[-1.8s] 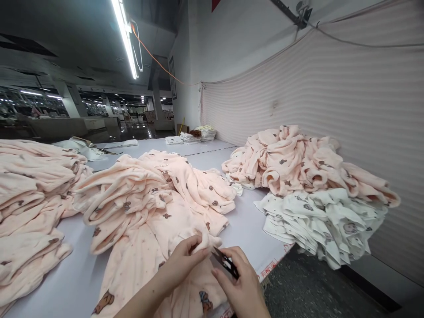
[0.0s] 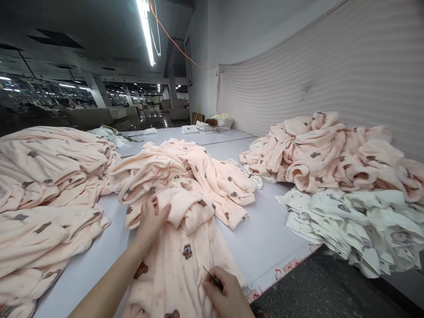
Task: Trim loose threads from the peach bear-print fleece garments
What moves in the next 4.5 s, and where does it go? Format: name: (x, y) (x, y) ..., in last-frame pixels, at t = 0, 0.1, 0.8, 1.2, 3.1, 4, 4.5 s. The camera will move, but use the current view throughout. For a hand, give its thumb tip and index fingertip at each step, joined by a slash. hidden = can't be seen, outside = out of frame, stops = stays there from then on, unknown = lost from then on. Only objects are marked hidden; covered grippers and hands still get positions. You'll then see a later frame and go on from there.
black thread snips: (214, 279) (218, 275) hidden hidden (191, 299) (257, 266) (253, 265)
peach bear-print fleece garment: (183, 231) (181, 231) (178, 263) (174, 266) (168, 275) (193, 246) (197, 246)
right hand: (206, 284)/(206, 289) (208, 274)/(210, 286) unknown

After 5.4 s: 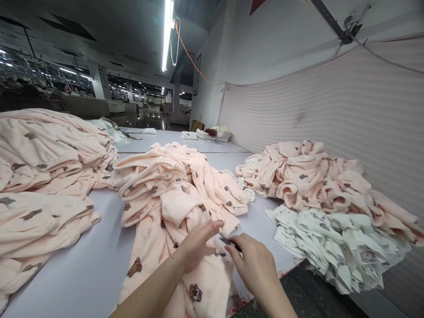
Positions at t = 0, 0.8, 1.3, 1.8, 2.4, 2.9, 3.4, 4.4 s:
black thread snips: (231, 244) (240, 197) (219, 287) (229, 243) (222, 255) (215, 278) (208, 249) (183, 269)
peach bear-print fleece garment: (189, 243) (197, 228) (191, 259) (194, 253) (194, 249) (196, 243) (176, 260) (170, 255)
left hand: (213, 219)/(223, 223) (186, 281)/(186, 276) (189, 293)/(184, 294) unknown
right hand: (230, 246)/(228, 245) (236, 199)/(234, 199) (212, 288)/(208, 279) (227, 249)/(225, 248) (217, 254)/(211, 251) (196, 279)/(199, 261) (205, 249)/(205, 253) (186, 268)/(180, 263)

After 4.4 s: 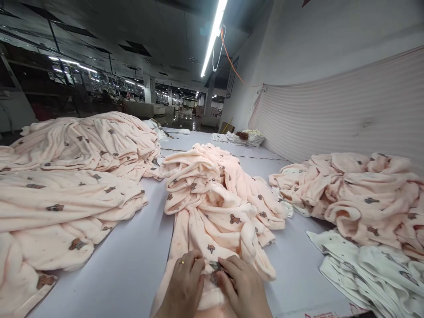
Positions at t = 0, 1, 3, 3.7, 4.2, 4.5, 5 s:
black thread snips: (220, 269) (224, 256) (208, 312) (229, 291) (223, 300) (225, 305) (227, 301)
peach bear-print fleece garment: (209, 252) (207, 261) (226, 254) (206, 270) (210, 270) stops
left hand: (196, 273)/(207, 270) (203, 250)/(204, 245) (232, 227)/(237, 232) (189, 295)/(196, 287) (187, 295)/(198, 293) (186, 296)/(195, 295) (189, 290)/(200, 290)
right hand: (223, 269)/(217, 262) (219, 254)/(214, 246) (199, 312)/(199, 296) (224, 294)/(220, 281) (225, 309)/(219, 292) (223, 309)/(218, 291) (220, 308)/(216, 287)

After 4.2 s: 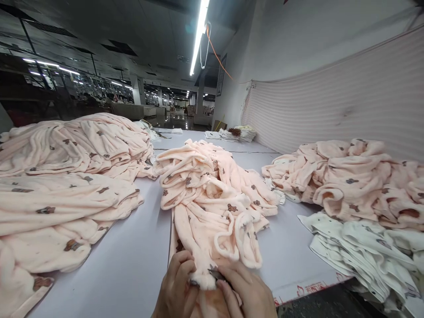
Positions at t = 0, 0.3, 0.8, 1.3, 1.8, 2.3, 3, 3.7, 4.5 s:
black thread snips: (221, 276) (222, 280) (224, 277) (226, 263) (218, 265) (220, 265) (245, 265) (227, 297) (200, 302)
peach bear-print fleece garment: (207, 252) (205, 251) (205, 249) (207, 249) (208, 247) (212, 245) (218, 247) (217, 255) (193, 271)
left hand: (187, 277)/(196, 272) (185, 277)/(194, 274) (188, 271)/(198, 268) (204, 251)/(215, 261) (209, 246)/(219, 251) (213, 245)/(223, 253) (206, 263)/(208, 263) (210, 256)/(211, 258) (174, 312)/(178, 306)
right hand: (223, 284)/(216, 270) (221, 284)/(216, 270) (218, 283)/(214, 266) (220, 265)/(218, 255) (221, 270)/(218, 256) (224, 268)/(220, 258) (239, 261)/(235, 251) (221, 297)/(218, 278) (203, 306)/(197, 291)

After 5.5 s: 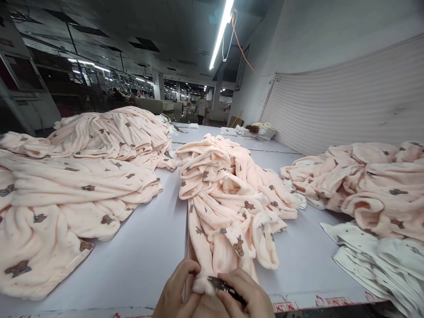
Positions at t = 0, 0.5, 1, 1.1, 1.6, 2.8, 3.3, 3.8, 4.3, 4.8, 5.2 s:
black thread snips: (225, 288) (228, 288) (249, 279) (260, 268) (247, 262) outside (254, 294) (258, 300) (256, 291) (252, 299) (263, 293)
peach bear-print fleece garment: (211, 256) (216, 254) (230, 250) (232, 253) (228, 249) (235, 250) (233, 268) (236, 268) (239, 270) (238, 275) (239, 278)
left hand: (197, 287)/(200, 280) (210, 289)/(215, 277) (230, 257)/(235, 260) (228, 253)/(232, 262) (227, 250)/(231, 257) (240, 229)/(245, 227) (235, 309)/(232, 298) (233, 297)/(232, 276) (238, 278)/(254, 285) (239, 275)/(253, 288) (239, 267)/(255, 279)
right hand: (222, 289)/(217, 277) (219, 284)/(216, 274) (238, 268)/(241, 266) (246, 261)/(246, 259) (244, 262)/(238, 254) outside/(216, 316) (245, 297)/(235, 285) (256, 299)/(250, 286) (254, 295)/(248, 284) (252, 303)/(247, 280) (256, 297)/(249, 284)

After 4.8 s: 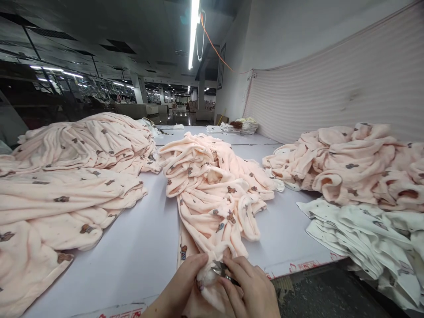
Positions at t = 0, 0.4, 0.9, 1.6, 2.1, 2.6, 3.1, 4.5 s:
black thread snips: (225, 273) (234, 265) (223, 269) (223, 272) (217, 259) (225, 266) (212, 219) (219, 253)
peach bear-print fleece garment: (212, 254) (213, 257) (205, 261) (207, 252) (205, 248) (208, 249) (205, 216) (199, 245)
left hand: (211, 254)/(224, 262) (211, 247)/(225, 255) (206, 289)/(199, 283) (194, 277)/(193, 257) (199, 250)/(210, 253) (203, 252)/(216, 251) (203, 217)/(207, 210) (191, 261)/(198, 264)
right hand: (224, 276)/(220, 258) (227, 270)/(223, 261) (214, 269)/(211, 272) (225, 275)/(219, 258) (219, 266)/(216, 254) (219, 268)/(219, 255) (212, 218)/(211, 215) (216, 253)/(213, 250)

